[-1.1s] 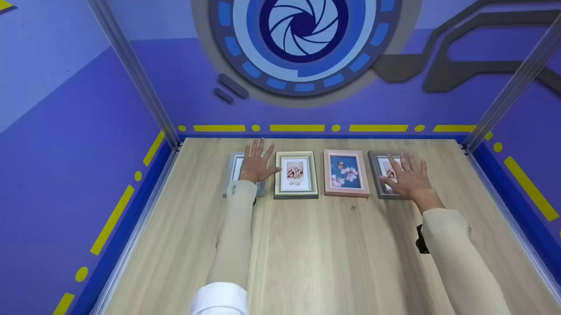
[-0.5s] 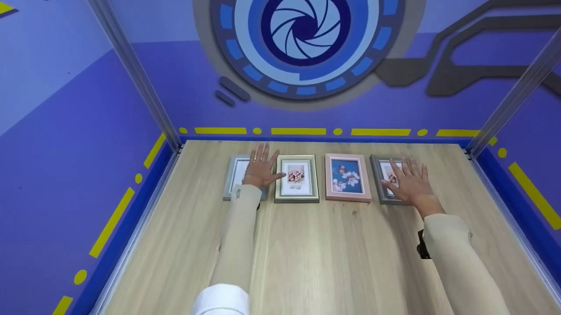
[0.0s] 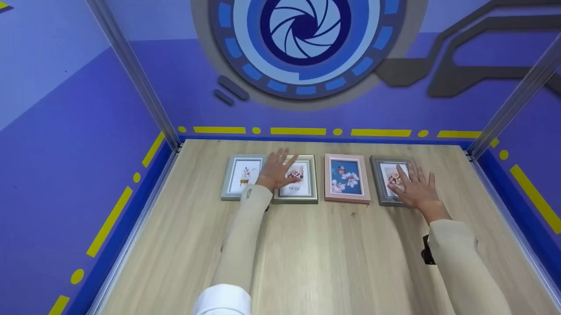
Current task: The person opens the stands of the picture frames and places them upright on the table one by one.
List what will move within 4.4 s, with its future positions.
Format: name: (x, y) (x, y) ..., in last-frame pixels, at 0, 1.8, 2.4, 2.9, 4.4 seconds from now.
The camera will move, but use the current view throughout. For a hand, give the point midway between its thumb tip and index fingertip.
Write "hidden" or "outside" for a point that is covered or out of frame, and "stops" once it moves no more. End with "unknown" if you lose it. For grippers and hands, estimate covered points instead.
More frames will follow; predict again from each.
silver-gray picture frame: (395, 180) (403, 187) (400, 187) (378, 183) (345, 176)
left hand: (302, 170) (389, 200) (395, 207) (369, 208) (346, 195)
right hand: (395, 179) (426, 206) (431, 202) (404, 196) (343, 200)

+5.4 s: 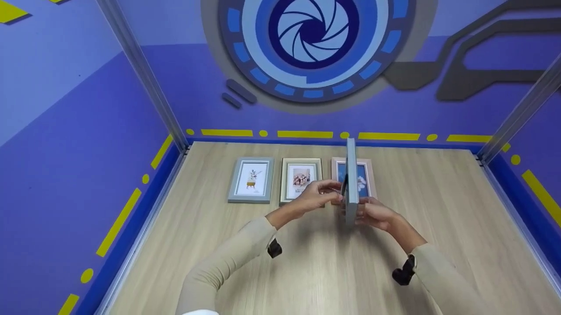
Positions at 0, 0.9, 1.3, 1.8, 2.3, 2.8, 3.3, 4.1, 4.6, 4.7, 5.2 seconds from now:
silver-gray picture frame: (351, 182) (351, 183) (348, 181) (351, 180) (372, 177) (394, 172) (415, 175) (426, 179) stops
left hand: (344, 194) (331, 183) (338, 191) (341, 191) (355, 193) (368, 187) (386, 191) (398, 197) (393, 200) (389, 199) (358, 193)
right hand: (353, 210) (353, 211) (355, 202) (368, 195) (393, 187) (417, 184) (437, 187) (448, 195) (450, 204) (450, 207) (418, 225)

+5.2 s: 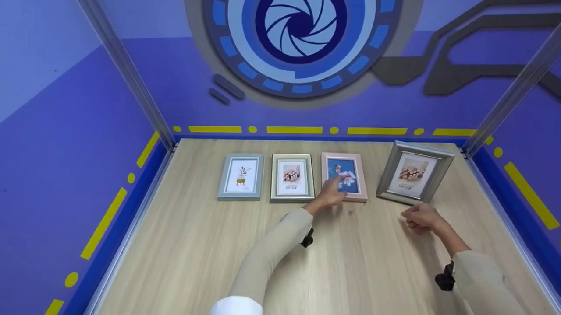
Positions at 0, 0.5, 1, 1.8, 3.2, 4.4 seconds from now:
pink picture frame: (343, 176) (342, 176) (342, 175) (343, 180) (318, 189) (329, 184)
left hand: (348, 188) (335, 189) (337, 191) (327, 189) (299, 208) (324, 202)
right hand: (406, 217) (361, 194) (353, 192) (359, 189) (338, 202) (335, 204)

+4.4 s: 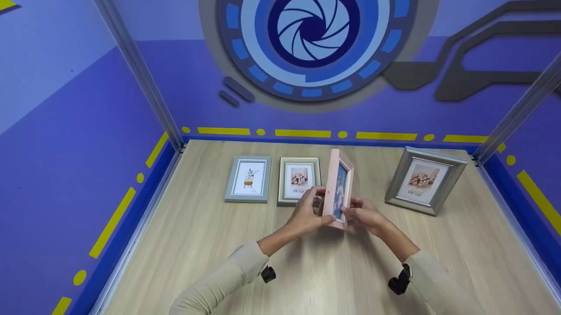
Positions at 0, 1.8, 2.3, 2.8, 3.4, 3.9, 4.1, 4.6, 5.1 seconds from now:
pink picture frame: (339, 189) (354, 196) (350, 187) (353, 184) (357, 172) stops
left hand: (334, 207) (329, 202) (344, 207) (336, 205) (335, 187) (336, 187) (336, 188) (335, 188) (307, 194)
right hand: (343, 209) (349, 213) (354, 206) (367, 198) (378, 186) (379, 185) (379, 188) (378, 196) (351, 205)

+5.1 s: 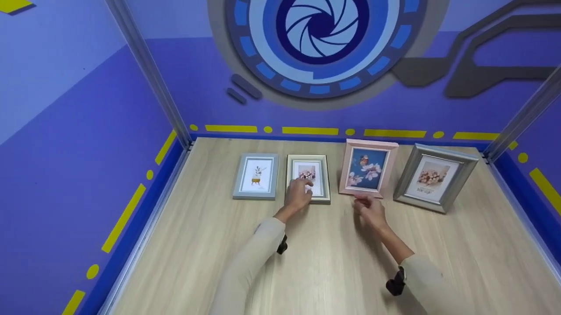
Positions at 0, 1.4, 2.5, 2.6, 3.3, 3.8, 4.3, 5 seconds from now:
pale gold picture frame: (308, 179) (312, 183) (311, 194) (314, 194) (333, 198) (337, 196) stops
left hand: (314, 192) (296, 196) (303, 210) (308, 211) (336, 217) (337, 215) (337, 219) (326, 210)
right hand: (359, 203) (339, 198) (328, 214) (327, 215) (330, 223) (330, 219) (332, 217) (336, 215)

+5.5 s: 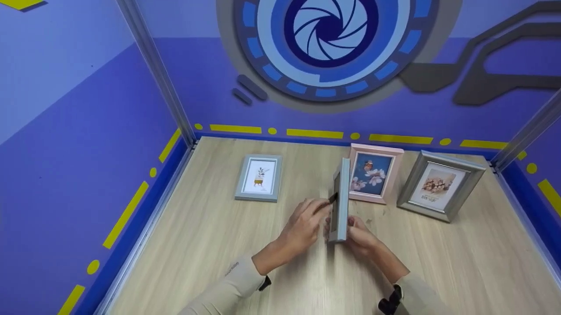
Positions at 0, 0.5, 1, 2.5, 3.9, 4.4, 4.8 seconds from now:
pale gold picture frame: (340, 200) (334, 198) (330, 194) (315, 169) stops
left hand: (328, 214) (328, 214) (319, 212) (297, 186) (244, 189) (248, 190) (249, 196)
right hand: (334, 224) (341, 216) (340, 210) (337, 189) (296, 210) (282, 204) (281, 206)

